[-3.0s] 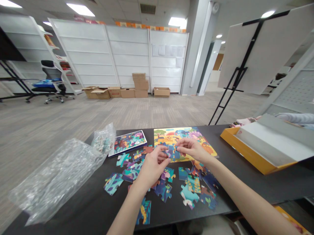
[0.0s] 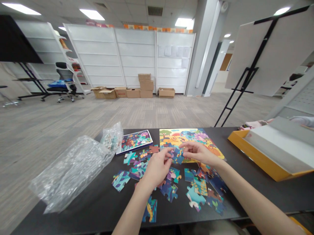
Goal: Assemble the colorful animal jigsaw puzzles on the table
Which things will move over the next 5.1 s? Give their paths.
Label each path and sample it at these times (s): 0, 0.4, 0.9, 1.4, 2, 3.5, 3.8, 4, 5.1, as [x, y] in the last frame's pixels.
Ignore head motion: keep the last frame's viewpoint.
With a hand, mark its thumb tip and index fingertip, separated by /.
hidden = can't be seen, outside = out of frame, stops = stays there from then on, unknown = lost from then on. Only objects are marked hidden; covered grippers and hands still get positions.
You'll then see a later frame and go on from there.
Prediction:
left hand: [170, 160]/[174, 150] [172, 156]/[172, 148] [173, 157]/[173, 150] [172, 156]/[173, 150] [172, 156]/[173, 150] [173, 154]/[174, 149] [173, 154]/[173, 150] [173, 155]/[173, 150] [169, 149]/[171, 148]

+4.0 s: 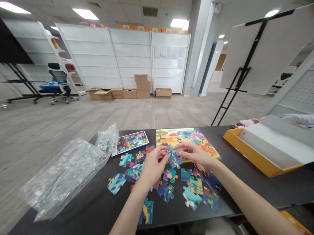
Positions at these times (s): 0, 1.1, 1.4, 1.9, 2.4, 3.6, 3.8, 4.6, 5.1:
dark blue corner puzzle piece with yellow marks: [174, 157] [172, 153] [172, 152] [171, 152] [172, 153] [193, 128] [193, 128] [193, 130] [191, 130]
left hand: [169, 155]/[169, 150] [165, 149]/[167, 148] [171, 157]/[167, 147] [170, 157]/[166, 147] [171, 161]/[168, 148] [166, 162]/[167, 161] stops
right hand: [178, 154]/[175, 152] [179, 153]/[180, 153] [179, 152]/[180, 152] [178, 152]/[179, 151] [177, 154]/[178, 151] [193, 126]/[194, 126] [194, 126]/[194, 126] [194, 128]/[194, 128] [194, 130]/[192, 130]

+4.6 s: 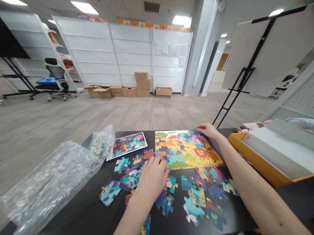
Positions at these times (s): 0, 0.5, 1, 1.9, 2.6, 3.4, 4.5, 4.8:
left hand: [166, 170]/[167, 167] [166, 170]/[166, 167] [166, 170]/[166, 166] [167, 171]/[166, 167] [167, 171]/[166, 167] [164, 167]/[164, 165] [140, 156]/[141, 156] [155, 163]/[156, 165]
right hand: [195, 130]/[195, 130] [195, 133]/[194, 133] [195, 135]/[194, 135] [194, 144]/[191, 132] [192, 142]/[191, 131] [196, 138]/[196, 140] [202, 178]/[197, 163] [202, 177]/[197, 165]

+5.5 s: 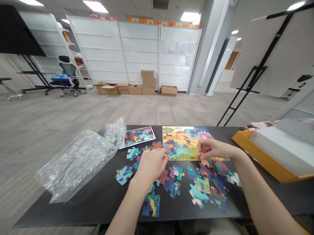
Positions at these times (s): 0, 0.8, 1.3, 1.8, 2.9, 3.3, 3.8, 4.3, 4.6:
teal puzzle piece with pink and purple figure: [176, 173] [176, 173] [176, 173] [176, 174] [180, 156] [181, 154] [191, 180] [192, 182] [192, 182]
left hand: [166, 155]/[166, 156] [159, 190]/[163, 168] [152, 156]/[152, 156] [178, 181]/[180, 169] [182, 163]/[180, 153] [182, 159]/[181, 151] [132, 164]/[135, 163] [121, 183]/[120, 176] [123, 175]/[123, 168]
right hand: [200, 160]/[201, 153] [196, 163]/[197, 161] [195, 163]/[195, 160] [191, 157]/[192, 156] [184, 158]/[187, 159] [184, 156]/[186, 156] [191, 174]/[191, 174] [189, 174]/[190, 171] [187, 169]/[188, 167]

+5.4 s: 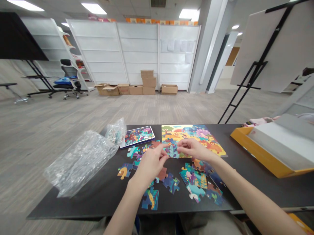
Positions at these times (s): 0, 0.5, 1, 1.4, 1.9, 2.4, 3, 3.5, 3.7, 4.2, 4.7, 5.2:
light blue corner puzzle piece with leaf pattern: [172, 149] [172, 148] [179, 139] [182, 138] [177, 144] [171, 149] [169, 151] stops
dark puzzle piece with green plant: hidden hidden hidden [198, 165] [198, 165] [187, 169] [174, 173] stops
left hand: [166, 156]/[169, 148] [165, 157]/[163, 151] [173, 158]/[168, 147] [176, 158]/[176, 148] [182, 176]/[185, 170] [185, 178]/[187, 177] [168, 163]/[168, 158] [163, 161]/[163, 155] [163, 160]/[163, 154] [152, 152]/[154, 148] [154, 156]/[155, 152] [161, 177]/[163, 165]
right hand: [176, 150]/[179, 151] [175, 147]/[176, 147] [181, 136]/[183, 137] [183, 134]/[184, 137] [179, 141]/[180, 143] [175, 146]/[176, 147] [172, 151]/[172, 149] [173, 157]/[172, 149] stops

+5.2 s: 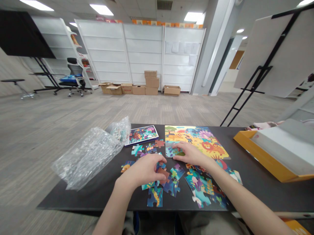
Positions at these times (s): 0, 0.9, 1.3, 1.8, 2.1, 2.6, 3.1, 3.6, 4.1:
teal puzzle piece with yellow fern: [208, 186] [208, 186] [208, 186] [206, 183] [204, 167] [220, 144] [224, 151] [222, 153] [221, 153]
left hand: [165, 175]/[166, 163] [132, 159]/[133, 154] [201, 179]/[198, 171] [205, 191]/[204, 177] [203, 175]/[206, 163] [195, 160]/[197, 148] [175, 154]/[175, 152] stops
right hand: [174, 157]/[172, 149] [208, 126]/[205, 126] [213, 137]/[211, 137] [213, 144]/[211, 145] [208, 151]/[206, 152] [217, 145]/[217, 142] [225, 148]/[226, 148] [222, 151]/[226, 151] [222, 155]/[223, 152]

